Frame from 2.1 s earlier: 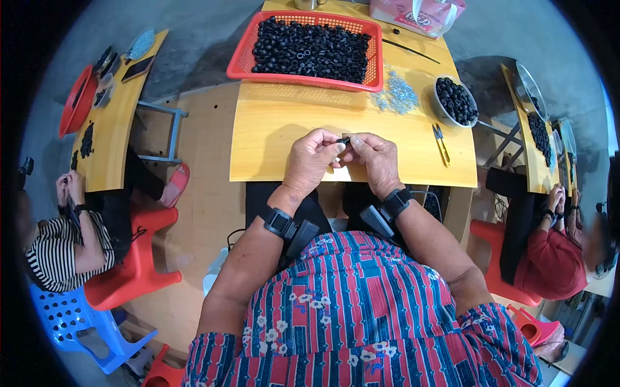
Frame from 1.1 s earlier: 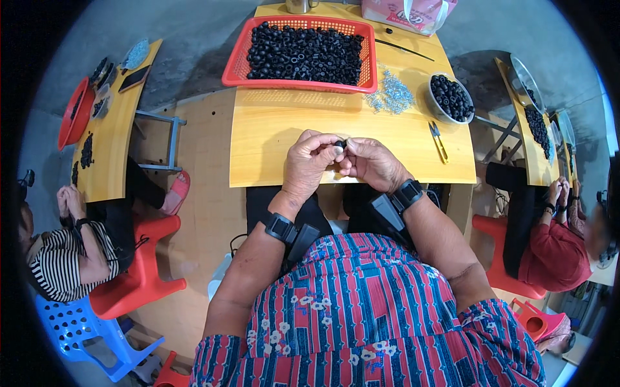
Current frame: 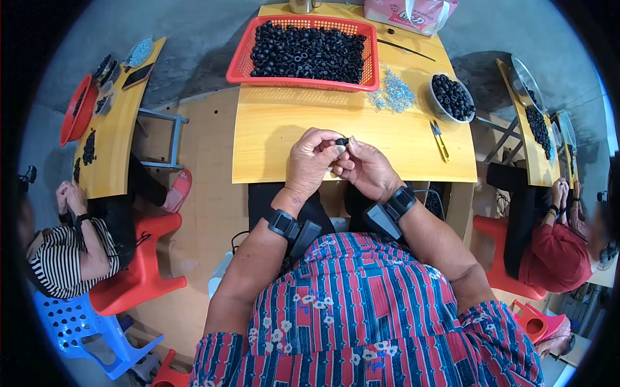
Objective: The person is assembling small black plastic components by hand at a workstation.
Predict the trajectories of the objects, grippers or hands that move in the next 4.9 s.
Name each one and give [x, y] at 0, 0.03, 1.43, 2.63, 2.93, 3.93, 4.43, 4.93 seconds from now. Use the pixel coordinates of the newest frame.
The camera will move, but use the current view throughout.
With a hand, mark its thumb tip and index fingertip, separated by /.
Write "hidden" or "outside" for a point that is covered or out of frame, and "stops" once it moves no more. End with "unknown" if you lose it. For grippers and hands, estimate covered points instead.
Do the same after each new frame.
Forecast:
right hand: [354, 138]/[341, 146] [354, 138]/[341, 147] [355, 136]/[345, 148] [348, 139]/[342, 136] [350, 137]/[343, 136] [345, 145]/[339, 146] [343, 146]/[338, 148] [345, 150]/[338, 145]

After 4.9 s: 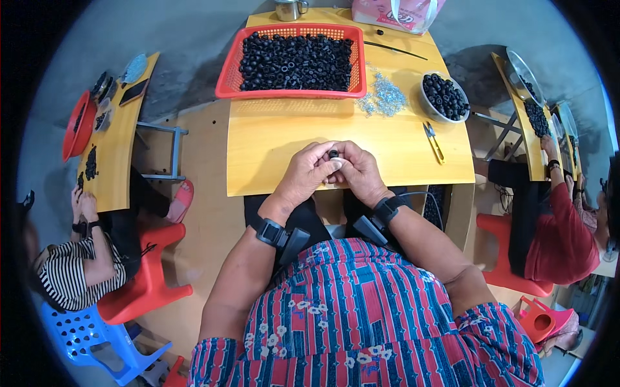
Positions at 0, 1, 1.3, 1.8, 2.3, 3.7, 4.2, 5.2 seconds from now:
left hand: [339, 162]/[342, 148] [335, 159]/[338, 146] [332, 154]/[333, 145] [329, 153]/[328, 146] [330, 154]/[330, 147] [336, 163]/[339, 148] [335, 163]/[340, 151] [327, 164]/[326, 156]
right hand: [336, 159]/[329, 154] [341, 147]/[334, 156] [343, 147]/[334, 153] [341, 146]/[334, 149] [339, 144]/[334, 152] [334, 161]/[326, 161] [335, 164]/[327, 162] [342, 151]/[330, 147]

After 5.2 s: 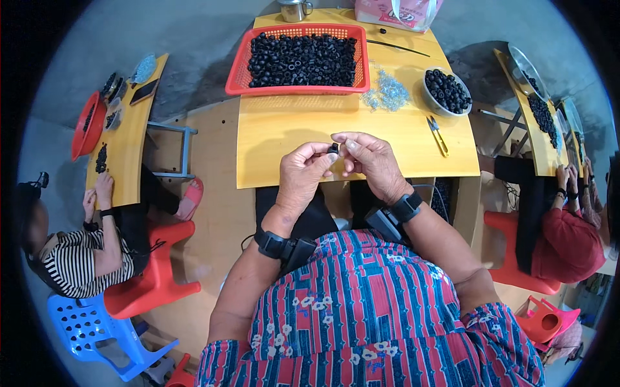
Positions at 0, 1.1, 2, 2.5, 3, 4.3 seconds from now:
small black plastic component: [333, 149] [333, 165] stops
left hand: [332, 157]/[331, 149] [331, 172]/[331, 165] [334, 171]/[334, 165] [332, 170]/[334, 164] [333, 172]/[334, 162] [330, 168]/[331, 161]
right hand: [346, 143]/[335, 140] [342, 159]/[335, 156] [341, 164]/[335, 160] [343, 163]/[335, 158] [346, 160]/[337, 156] [340, 163]/[337, 157]

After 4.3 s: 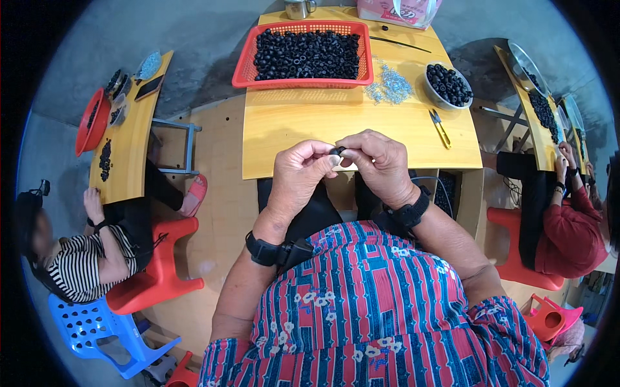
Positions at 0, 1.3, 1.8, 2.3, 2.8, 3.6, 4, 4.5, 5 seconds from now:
small black plastic component: [337, 151] [339, 156] [337, 157] [336, 161] [339, 160] [339, 158] [349, 143] hidden hidden
left hand: [336, 157]/[336, 151] [338, 163]/[337, 153] [334, 164]/[335, 153] [342, 166]/[343, 146] [344, 163]/[346, 149] [344, 161]/[347, 149] [351, 146]/[354, 133] [317, 148]/[321, 134] [322, 150]/[327, 136]
right hand: [346, 152]/[343, 146] [353, 149]/[340, 161] [350, 148]/[340, 163] [340, 160]/[331, 165] [342, 165]/[336, 163] [344, 163]/[338, 159] [351, 149]/[346, 148] [448, 80]/[455, 76] [392, 85]/[391, 80]

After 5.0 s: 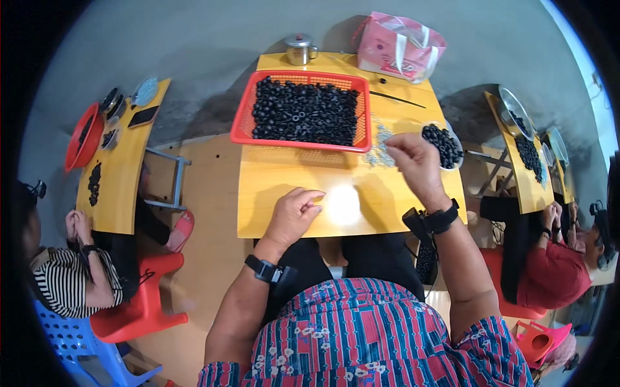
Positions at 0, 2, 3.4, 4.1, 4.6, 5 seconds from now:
left hand: [317, 210]/[322, 197] [322, 195]/[325, 189] [319, 205]/[319, 200] stops
right hand: [389, 151]/[389, 146] [329, 199]/[328, 190] [359, 117]/[358, 113] [376, 177]/[376, 174] stops

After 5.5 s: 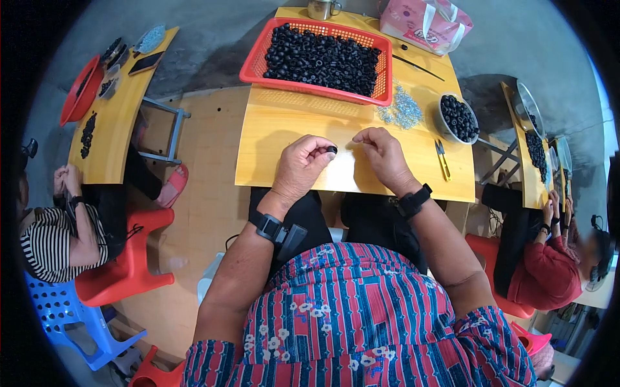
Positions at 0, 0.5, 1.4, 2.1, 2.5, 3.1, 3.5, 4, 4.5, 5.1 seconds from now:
right hand: [364, 145]/[361, 138] [340, 150]/[335, 144] [375, 96]/[367, 88] [362, 95]/[351, 92] [355, 96]/[345, 91] [358, 95]/[347, 92] [357, 83]/[351, 78] [351, 72]/[344, 65] [365, 93]/[357, 93] [362, 93]/[355, 96]

